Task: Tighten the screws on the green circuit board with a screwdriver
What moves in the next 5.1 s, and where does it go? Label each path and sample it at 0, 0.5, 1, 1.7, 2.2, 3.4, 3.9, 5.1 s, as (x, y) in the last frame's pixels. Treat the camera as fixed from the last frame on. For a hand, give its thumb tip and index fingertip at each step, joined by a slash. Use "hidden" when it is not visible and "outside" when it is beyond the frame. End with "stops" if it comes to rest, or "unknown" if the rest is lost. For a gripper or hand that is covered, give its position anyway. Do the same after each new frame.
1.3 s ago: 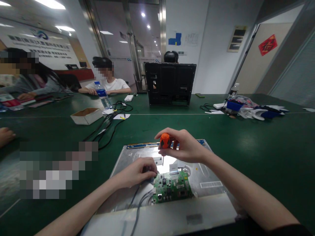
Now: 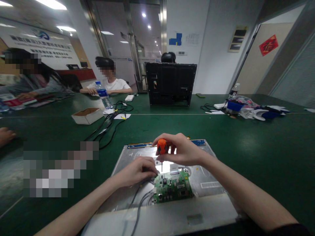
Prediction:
orange-handled screwdriver: (162, 149) (159, 151) (158, 151) (157, 152) stops
right hand: (158, 161)/(154, 149) (154, 162)/(150, 150) (154, 162)/(151, 150) (156, 161)/(146, 142) (154, 158)/(150, 146) (158, 154)/(147, 144) (154, 159)/(146, 146) (156, 158)/(149, 145)

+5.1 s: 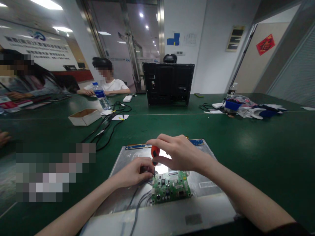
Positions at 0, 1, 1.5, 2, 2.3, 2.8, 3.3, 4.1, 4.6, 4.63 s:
right hand: (154, 159)/(147, 146) (156, 158)/(145, 142) (152, 161)/(152, 152) (157, 157)/(148, 145) (154, 161)/(154, 155) (159, 156)/(148, 144) (156, 159)/(147, 143) (157, 162)/(144, 144) (153, 162)/(153, 156) (153, 162)/(152, 155)

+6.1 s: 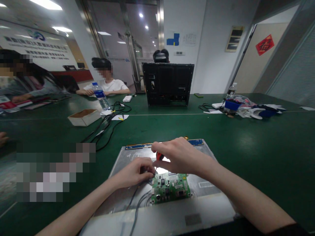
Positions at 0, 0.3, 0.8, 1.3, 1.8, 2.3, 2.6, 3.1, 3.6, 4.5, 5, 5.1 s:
right hand: (156, 163)/(156, 158) (159, 163)/(151, 155) (155, 164)/(155, 157) (157, 162)/(153, 155) (160, 163)/(154, 155) (157, 164)/(153, 155) (159, 162)/(151, 153) (158, 164)/(153, 156) (155, 162)/(155, 157) (154, 163)/(151, 156) (152, 162)/(152, 157) (153, 164)/(152, 158)

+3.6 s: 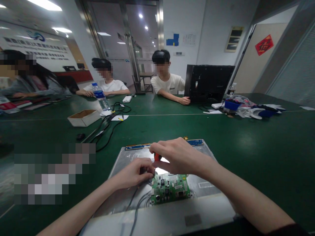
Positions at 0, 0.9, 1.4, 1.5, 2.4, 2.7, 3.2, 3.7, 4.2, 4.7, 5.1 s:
right hand: (155, 162)/(154, 157) (154, 163)/(151, 156) (152, 163)/(151, 157) (152, 164)/(152, 159) (156, 164)/(148, 153) (157, 163)/(147, 153) (154, 162)/(151, 157) (155, 161)/(149, 152) (155, 164)/(150, 155) (153, 162)/(150, 155) (155, 164)/(148, 153)

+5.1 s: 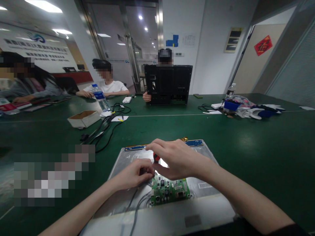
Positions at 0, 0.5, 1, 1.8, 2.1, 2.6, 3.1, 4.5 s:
right hand: (154, 164)/(148, 153) (154, 161)/(148, 153) (154, 163)/(149, 154) (153, 163)/(151, 156) (158, 162)/(149, 154) (152, 164)/(152, 157) (158, 163)/(151, 156) (149, 162)/(155, 157)

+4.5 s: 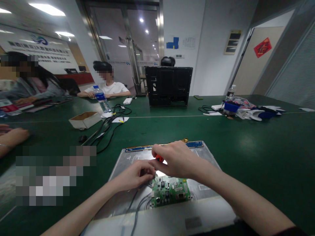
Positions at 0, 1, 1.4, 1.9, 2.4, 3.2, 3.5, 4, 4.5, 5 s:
right hand: (149, 163)/(156, 158) (150, 168)/(155, 159) (157, 164)/(154, 157) (151, 165)/(156, 159) (159, 162)/(156, 156) (158, 163)/(155, 156) (154, 163)/(157, 158) (158, 162)/(155, 155) (153, 165)/(155, 158) (157, 161)/(154, 155)

